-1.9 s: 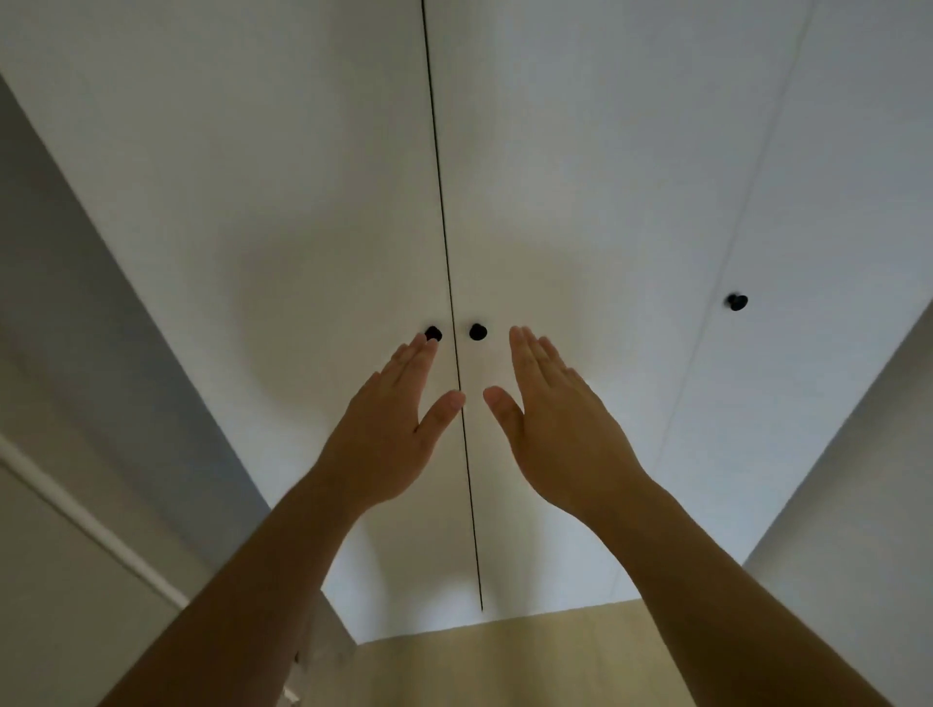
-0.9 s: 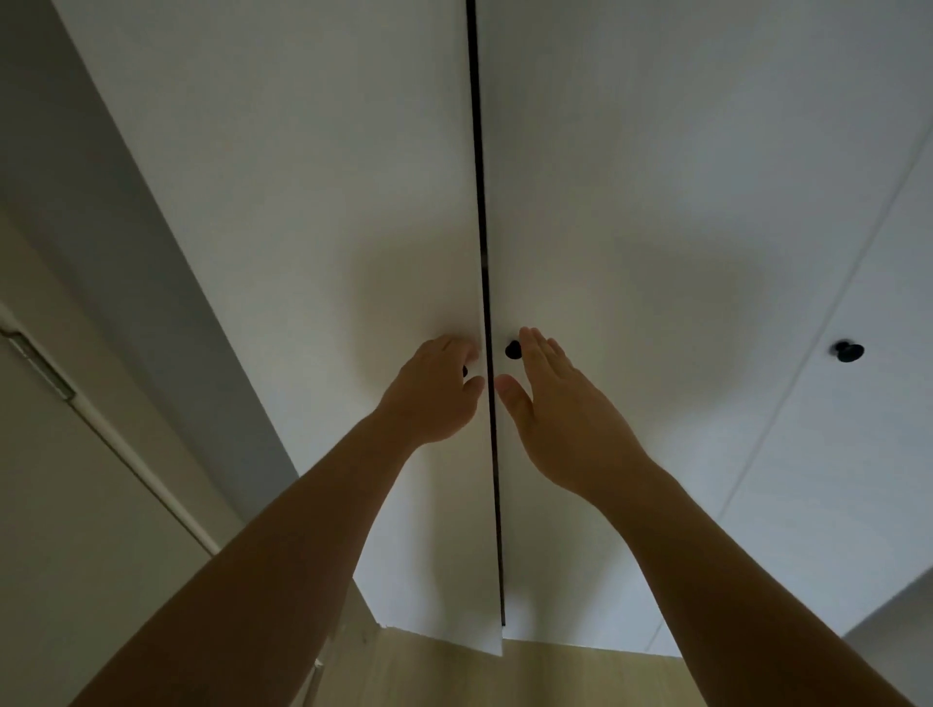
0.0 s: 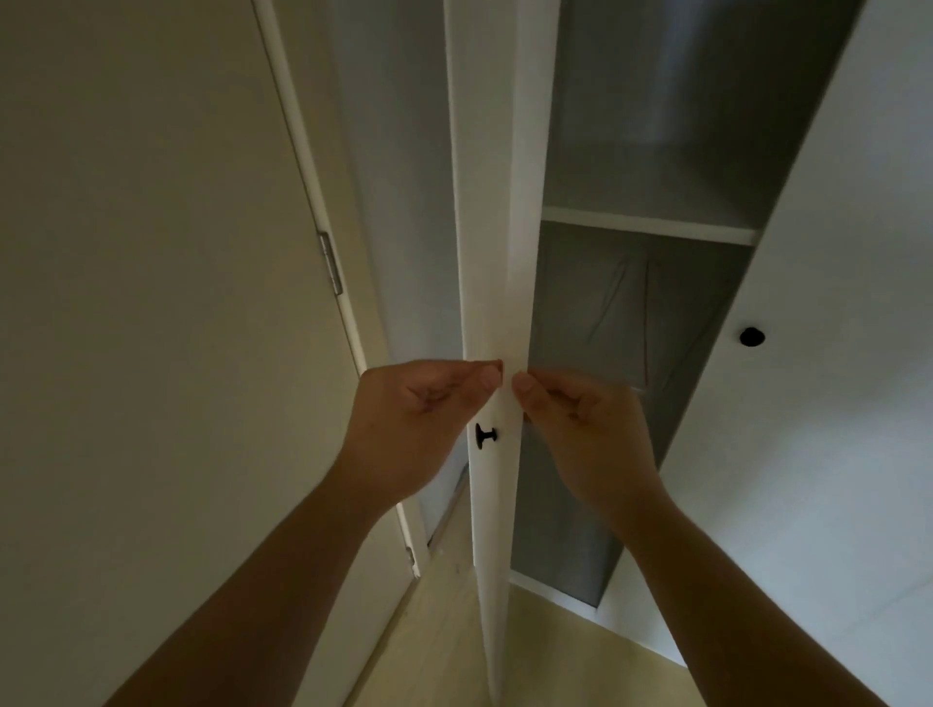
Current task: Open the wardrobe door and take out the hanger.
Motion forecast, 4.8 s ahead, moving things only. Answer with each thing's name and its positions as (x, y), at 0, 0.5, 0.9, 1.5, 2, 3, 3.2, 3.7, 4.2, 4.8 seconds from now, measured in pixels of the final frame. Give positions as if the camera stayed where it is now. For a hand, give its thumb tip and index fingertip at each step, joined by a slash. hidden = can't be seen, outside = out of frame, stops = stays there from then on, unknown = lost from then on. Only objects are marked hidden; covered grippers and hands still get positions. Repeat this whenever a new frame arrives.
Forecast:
white wardrobe door with black knob: (493, 313) (379, 314) (366, 297) (374, 365) stops
white wardrobe door with black knob: (824, 386) (824, 386) (824, 386) (824, 386) outside outside outside outside outside outside
left hand: (486, 375)/(500, 360) (244, 369)/(260, 351) (210, 382)/(211, 360) (606, 343)/(621, 339) (710, 332)/(724, 323) outside/(926, 533) outside outside outside (886, 527)/(889, 532)
right hand: (519, 382)/(505, 379) (293, 382)/(283, 368) (305, 388)/(292, 343) (702, 379)/(697, 361) (760, 340)/(744, 348) outside outside outside unknown

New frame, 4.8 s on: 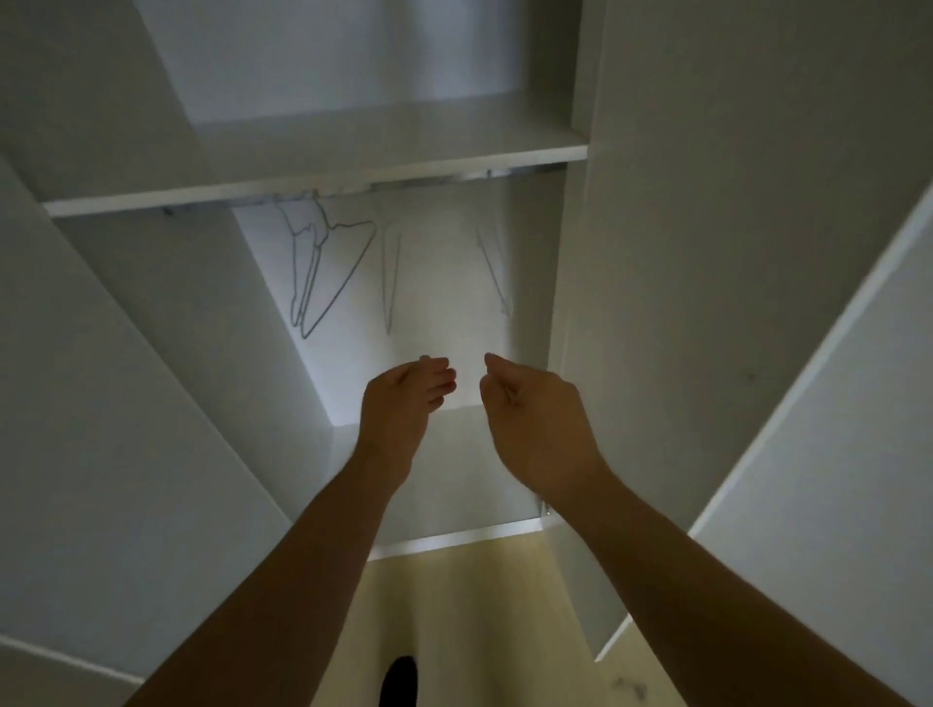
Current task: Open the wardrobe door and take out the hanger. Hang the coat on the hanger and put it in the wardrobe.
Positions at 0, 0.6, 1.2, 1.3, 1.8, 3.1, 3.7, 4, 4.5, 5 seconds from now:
white wire hanger: (302, 270) (302, 270) (302, 270) (297, 280) (271, 259) (427, 395) (502, 541) outside hidden hidden
left hand: (428, 363)/(444, 365) (265, 293)/(270, 297) (287, 273)/(296, 284) (290, 270)/(303, 280) (260, 259)/(276, 262) (439, 370)/(442, 392) (552, 508)/(544, 520) outside unknown
right hand: (488, 369)/(484, 345) (318, 299)/(325, 302) (317, 283)/(325, 284) (315, 283)/(324, 283) (302, 288)/(312, 286) (431, 353)/(431, 388) (578, 569)/(558, 586) outside unknown

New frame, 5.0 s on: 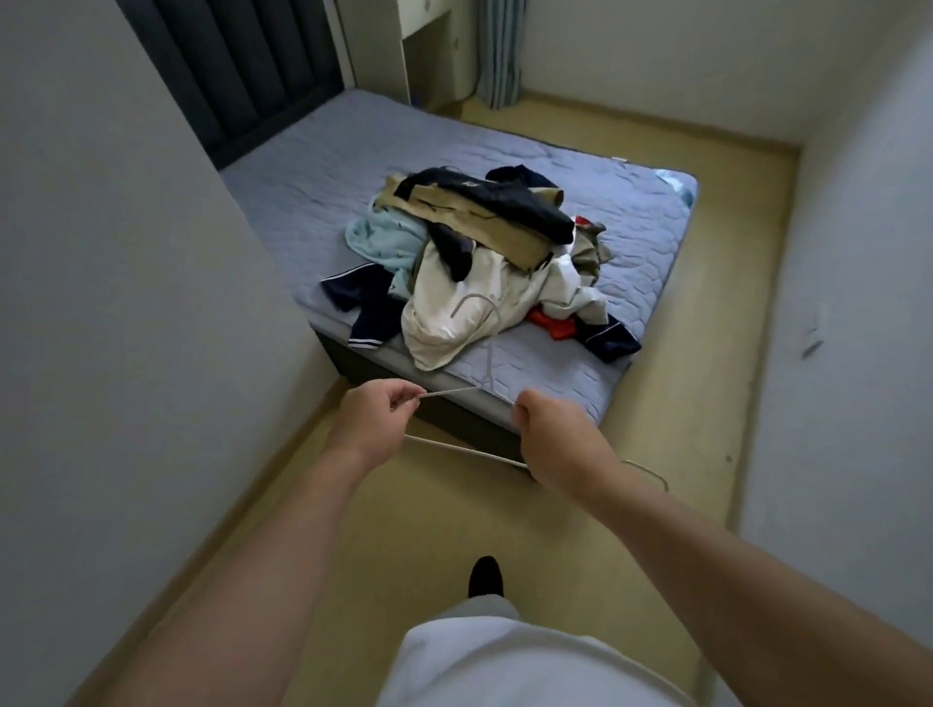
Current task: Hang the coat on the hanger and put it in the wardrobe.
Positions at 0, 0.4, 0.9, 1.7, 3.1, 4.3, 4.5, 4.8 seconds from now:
white wire hanger: (488, 423) (563, 310) (561, 232) (483, 175) (481, 178) (474, 114) (485, 92) (513, 108)
tan and black coat: (478, 216) (478, 216) (478, 216) (478, 216) (467, 207) (483, 179) (485, 176) (494, 185)
left hand: (418, 400)/(427, 393) (515, 273)/(517, 273) (517, 199)/(519, 195) (427, 174)/(431, 171) (437, 192)/(434, 198) (466, 110)/(471, 108) (440, 112)/(456, 111) (446, 111)/(452, 105)
right hand: (540, 428)/(525, 428) (563, 282)/(567, 297) (564, 215)/(560, 233) (474, 165)/(482, 173) (476, 172)/(480, 181) (470, 140)/(478, 127) (482, 107)/(485, 103) (502, 130)/(512, 119)

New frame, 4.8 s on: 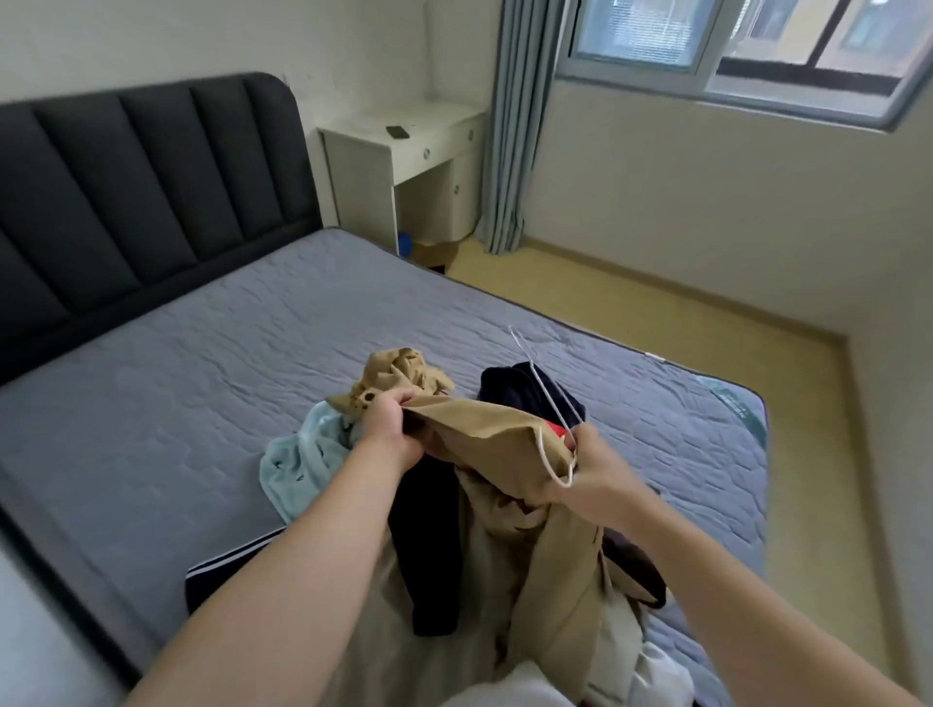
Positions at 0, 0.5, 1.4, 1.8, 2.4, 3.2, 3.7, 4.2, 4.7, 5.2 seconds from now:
white wire hanger: (561, 430) (585, 403) (583, 395) (608, 381) (623, 314) (33, 443) hidden hidden hidden hidden
tan and black coat: (503, 503) (503, 510) (494, 505) (511, 506) (516, 468) (179, 603) hidden hidden hidden hidden
left hand: (422, 395)/(435, 389) (478, 387)/(496, 356) (536, 395)/(556, 361) (464, 407)/(455, 363) (436, 372)/(448, 373) outside unknown
right hand: (537, 485)/(559, 456) (560, 432)/(561, 405) (523, 441)/(557, 403) (581, 411)/(583, 385) (578, 345)/(606, 323) (47, 526)/(48, 513) unknown

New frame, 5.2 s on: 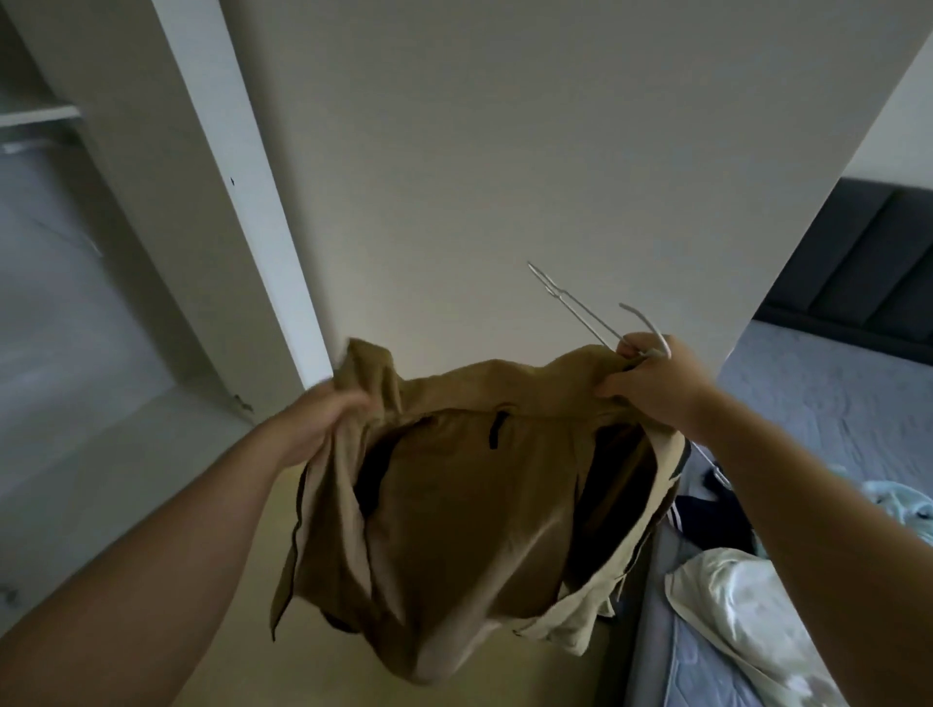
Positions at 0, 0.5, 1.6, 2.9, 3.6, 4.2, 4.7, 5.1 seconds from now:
white wire hanger: (630, 357) (568, 384) (528, 414) (427, 349) (346, 354) (216, 341) (93, 333) outside
tan and black coat: (474, 503) (434, 499) (451, 534) (435, 517) (350, 494) (215, 463) (128, 422) (58, 383)
left hand: (381, 413)/(373, 416) (360, 375)/(339, 377) (419, 391)/(437, 386) (344, 280)/(321, 341) (303, 311)/(255, 369) (151, 314)/(121, 360) (19, 316)/outside outside
right hand: (597, 391)/(620, 380) (534, 395)/(558, 401) (480, 399)/(484, 421) (538, 371)/(566, 367) (434, 354)/(425, 279) (260, 335)/(289, 338) (136, 349)/(174, 358) (44, 311)/(54, 315)

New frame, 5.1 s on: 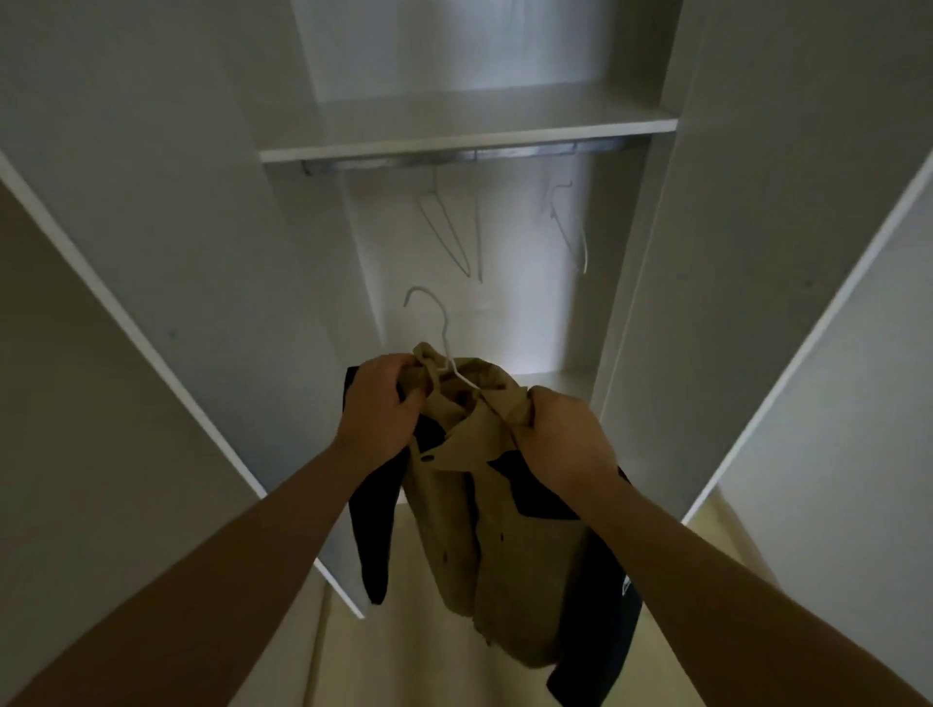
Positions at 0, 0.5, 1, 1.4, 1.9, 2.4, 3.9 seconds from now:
white wire hanger: (455, 386) (377, 323) (392, 349) (399, 346) (402, 322) (406, 307) (426, 296)
tan and black coat: (488, 510) (409, 390) (408, 376) (427, 380) (428, 357) (438, 334) (427, 327)
left hand: (419, 378)/(425, 373) (375, 294)/(355, 314) (368, 348)/(370, 354) (362, 345)/(374, 343) (366, 331)/(378, 324) (397, 313)/(395, 313) (409, 290)/(410, 284)
right hand: (527, 411)/(532, 426) (419, 331)/(434, 334) (408, 323)/(418, 350) (430, 345)/(428, 351) (415, 318)/(430, 331) (437, 314)/(430, 303) (460, 310)/(466, 316)

